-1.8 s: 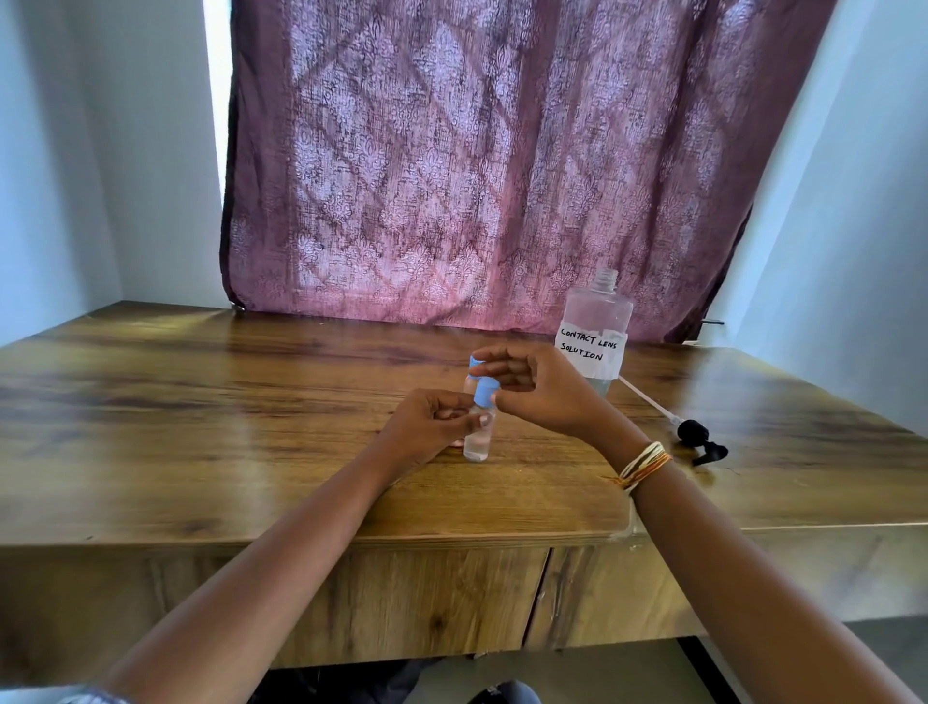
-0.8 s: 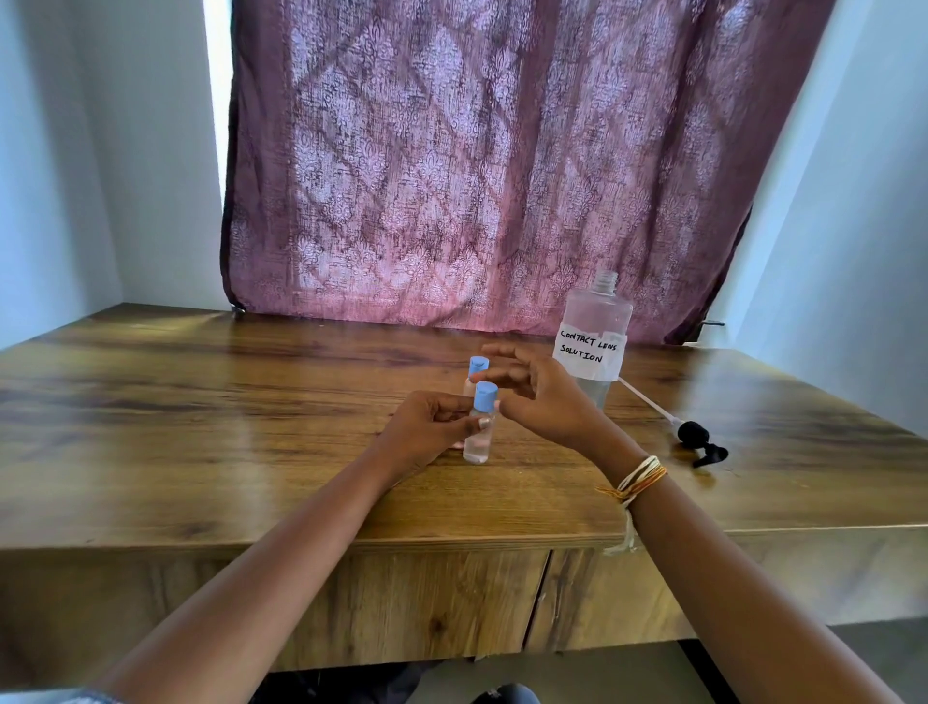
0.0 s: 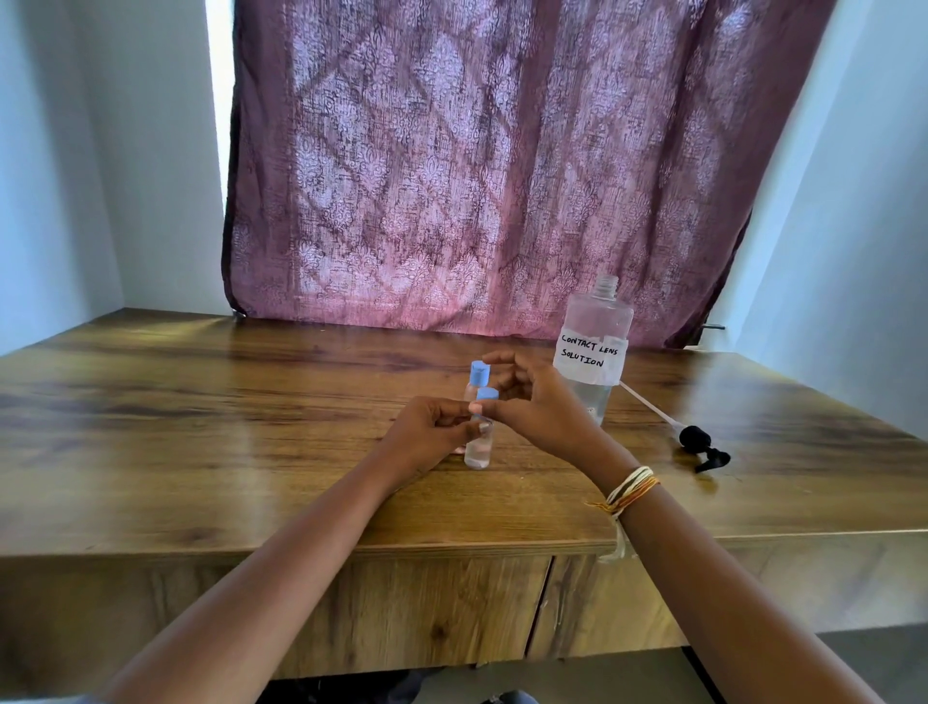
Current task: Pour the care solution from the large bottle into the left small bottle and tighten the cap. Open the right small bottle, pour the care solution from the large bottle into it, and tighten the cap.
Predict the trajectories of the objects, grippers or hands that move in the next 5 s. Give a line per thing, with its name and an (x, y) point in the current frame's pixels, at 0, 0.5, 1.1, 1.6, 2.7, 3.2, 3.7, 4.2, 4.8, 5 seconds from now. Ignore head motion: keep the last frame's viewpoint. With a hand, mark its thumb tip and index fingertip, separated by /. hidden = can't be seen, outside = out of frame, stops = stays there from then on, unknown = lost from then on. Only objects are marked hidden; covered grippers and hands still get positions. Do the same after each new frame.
small clear bottle: (480, 440) (478, 440) (483, 439) (492, 424) (503, 385) stops
light blue bottle cap: (487, 398) (484, 402) (489, 402) (497, 394) (508, 355) stops
small clear bottle with red print: (473, 393) (473, 393) (473, 393) (473, 393) (473, 393) (473, 393) (450, 404) (427, 406) (436, 411) (433, 410)
light blue bottle cap: (478, 373) (478, 373) (478, 373) (478, 373) (478, 373) (478, 373) (454, 373) (437, 377) (450, 378) (446, 378)
left hand: (488, 424)/(498, 413) (488, 423)/(498, 412) (485, 441)/(487, 412) (474, 451)/(471, 412) (469, 432)/(463, 404) (446, 417)/(443, 393) (455, 409)/(448, 386) (452, 409)/(441, 392) (457, 414)/(456, 409) (454, 415)/(458, 410)
right hand: (471, 408)/(482, 358) (482, 403)/(488, 375) (480, 449)/(483, 406) (484, 453)/(491, 419) (509, 417)/(517, 405) (486, 434)/(495, 401) (452, 425)/(456, 404) (445, 404)/(450, 392) (431, 388)/(438, 379) (435, 388)/(434, 372)

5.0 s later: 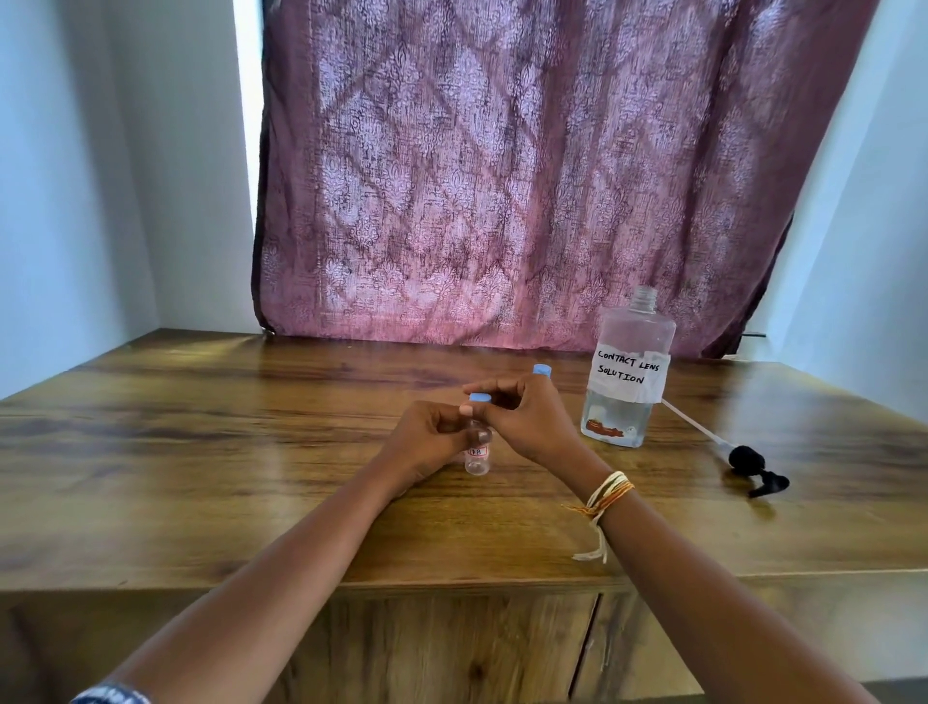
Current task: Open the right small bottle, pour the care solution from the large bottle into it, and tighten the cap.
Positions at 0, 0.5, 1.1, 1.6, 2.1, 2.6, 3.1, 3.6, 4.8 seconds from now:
small clear bottle with red print: (477, 447) (479, 447) (481, 448) (482, 447) (482, 439) (484, 439) (487, 438) (486, 438) (525, 464)
light blue bottle cap: (480, 401) (485, 404) (485, 405) (486, 400) (529, 432) (524, 447) stops
large contact lens solution bottle: (629, 370) (629, 370) (629, 370) (629, 370) (629, 370) (629, 370) (628, 370) (631, 376) (601, 405)
left hand: (487, 437)/(492, 432) (494, 439)/(493, 426) (495, 440)/(494, 427) (493, 441)/(492, 425) (492, 444)/(489, 422) (496, 436)/(489, 408) (502, 432)/(490, 413) (493, 430)/(488, 418) (517, 446)/(527, 432)
right hand: (468, 409)/(466, 393) (481, 416)/(495, 378) (484, 418)/(493, 373) (481, 420)/(491, 385) (508, 441)/(510, 436) (535, 422)/(541, 401) (620, 342)/(678, 301) (607, 339)/(632, 336) (550, 427)/(560, 373)

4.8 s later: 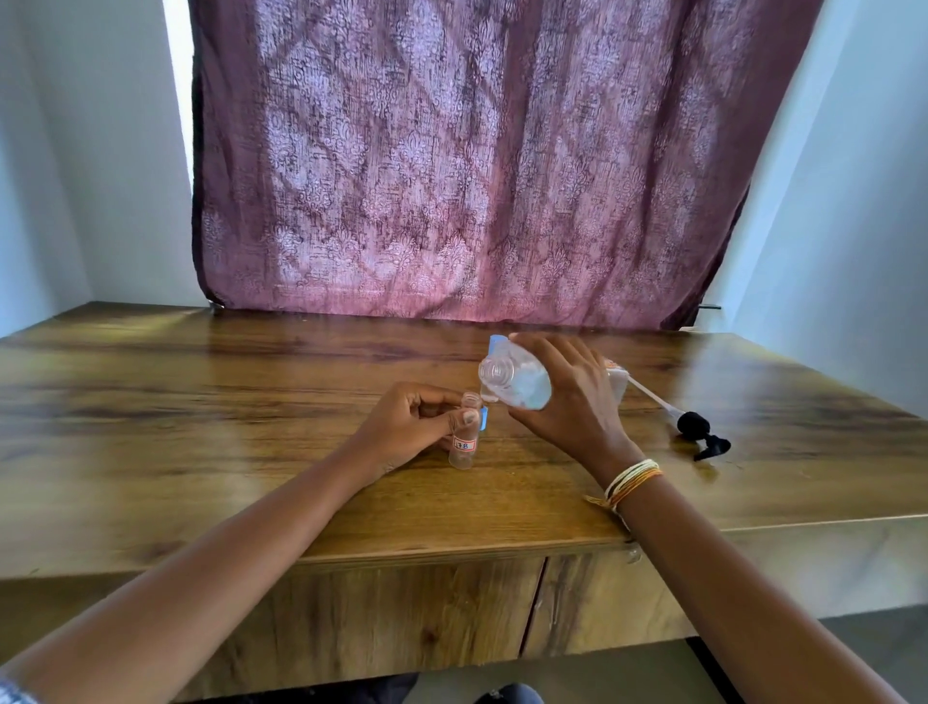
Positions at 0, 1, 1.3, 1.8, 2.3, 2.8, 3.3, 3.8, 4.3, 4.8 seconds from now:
right hand: (503, 397)/(513, 343) (506, 384)/(516, 342) (510, 381)/(516, 339) (511, 379)/(515, 338) (512, 374)/(517, 336) (512, 375)/(518, 336) (514, 376)/(518, 335) (513, 379)/(518, 336) (512, 380)/(516, 337) (508, 385)/(513, 340)

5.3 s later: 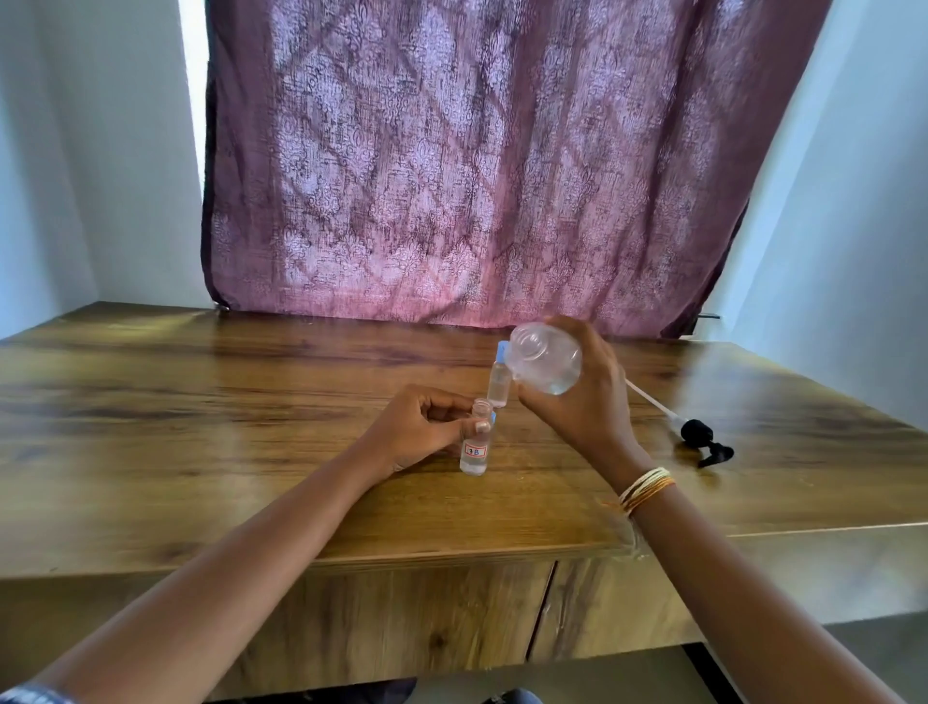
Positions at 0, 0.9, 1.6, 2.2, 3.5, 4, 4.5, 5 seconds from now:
small clear bottle with red print: (476, 438) (477, 452) (490, 431) (475, 437) (468, 440) (462, 438) (454, 437) (452, 436)
light blue bottle cap: (492, 417) (492, 417) (492, 417) (492, 417) (466, 387) (464, 386) (462, 397) (461, 397)
large contact lens solution bottle: (554, 360) (570, 377) (570, 343) stops
left hand: (484, 427)/(493, 411) (485, 442)/(491, 419) (485, 445)/(489, 425) (472, 439)/(473, 419) (466, 415)/(468, 406) stops
right hand: (515, 383)/(544, 327) (538, 436)/(575, 377) (550, 404)/(559, 364) (545, 435)/(586, 398) (478, 390)/(447, 375) (439, 402)/(468, 374) (450, 387)/(457, 370) (448, 390)/(465, 381)

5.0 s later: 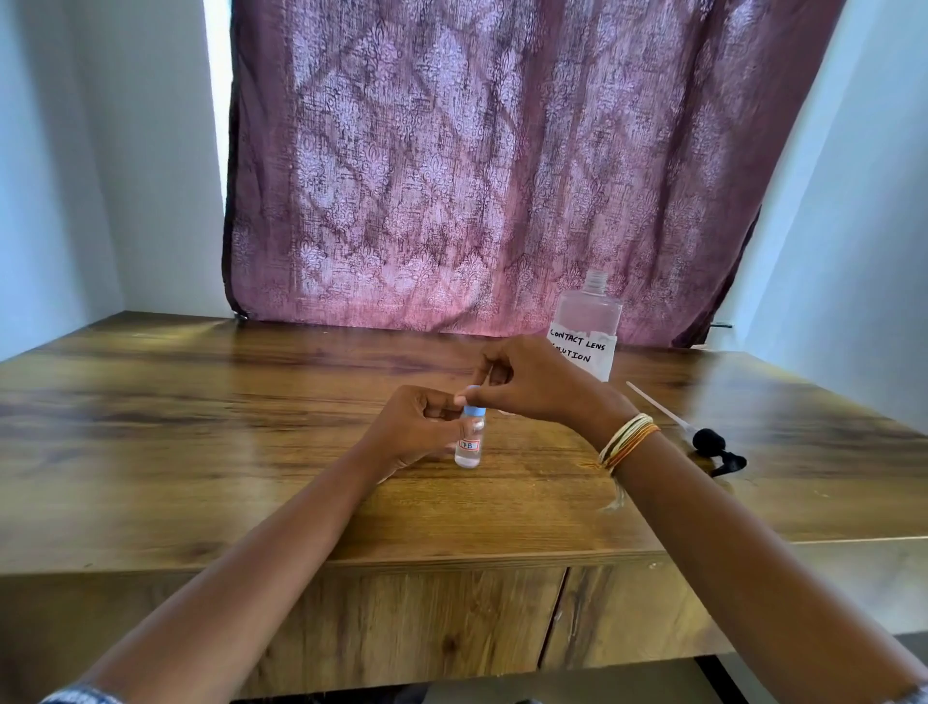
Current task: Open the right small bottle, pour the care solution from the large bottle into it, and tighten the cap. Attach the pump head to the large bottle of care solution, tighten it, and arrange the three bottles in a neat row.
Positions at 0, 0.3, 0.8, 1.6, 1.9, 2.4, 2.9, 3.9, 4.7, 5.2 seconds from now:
small clear bottle with red print: (470, 438) (469, 439) (464, 440) (452, 424) (446, 404) (544, 394) (544, 394) (544, 394) hidden hidden
light blue bottle cap: (476, 404) (475, 401) (472, 402) (459, 386) (449, 369) (528, 361) stops
large contact lens solution bottle: (583, 345) (583, 345) (583, 345) (583, 345) (583, 345) (583, 345) (591, 351) (584, 365) (549, 376) (547, 377)
black pump head with tube: (706, 441) (706, 441) (706, 441) hidden hidden hidden (718, 439) (730, 360) (752, 119) (668, 11)
left hand: (479, 427)/(480, 414) (480, 428)/(482, 413) (480, 427)/(481, 412) (465, 413)/(464, 392) (443, 415)/(432, 384) (491, 396)/(497, 378) (603, 304)/(583, 276) (615, 300)/(588, 296) (578, 305)/(555, 304) (574, 309)/(551, 302)
right hand: (461, 398)/(477, 389) (478, 391)/(463, 381) (482, 401)/(461, 380) (453, 445)/(463, 419) (447, 425)/(453, 403) (552, 425)/(543, 416) (683, 424)/(693, 409) (696, 359)/(713, 356) (704, 130)/(722, 116) (635, 35)/(654, 16)

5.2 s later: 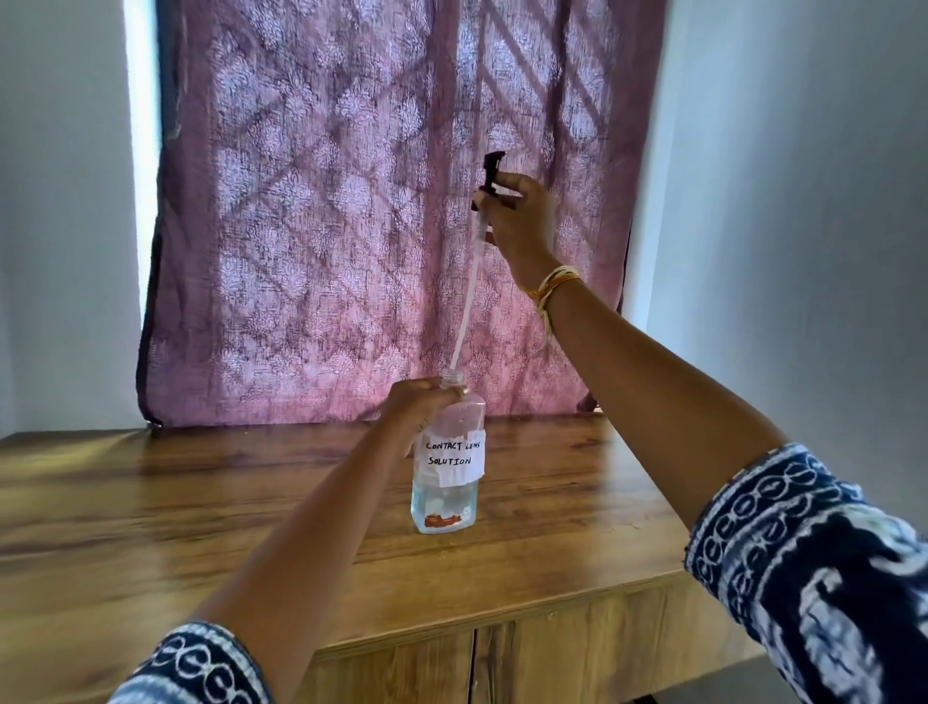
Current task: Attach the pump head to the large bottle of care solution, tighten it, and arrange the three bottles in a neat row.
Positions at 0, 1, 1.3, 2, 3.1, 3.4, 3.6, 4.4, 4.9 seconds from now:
black pump head with tube: (486, 195) (452, 346) (453, 359) stops
right hand: (476, 200)/(489, 187) (451, 359)/(451, 350) (443, 377)/(455, 360) (457, 376)/(450, 361) (450, 376)/(449, 357) (431, 375)/(455, 366) (442, 377)/(453, 366) (437, 385)/(441, 362) (433, 377)/(452, 378)

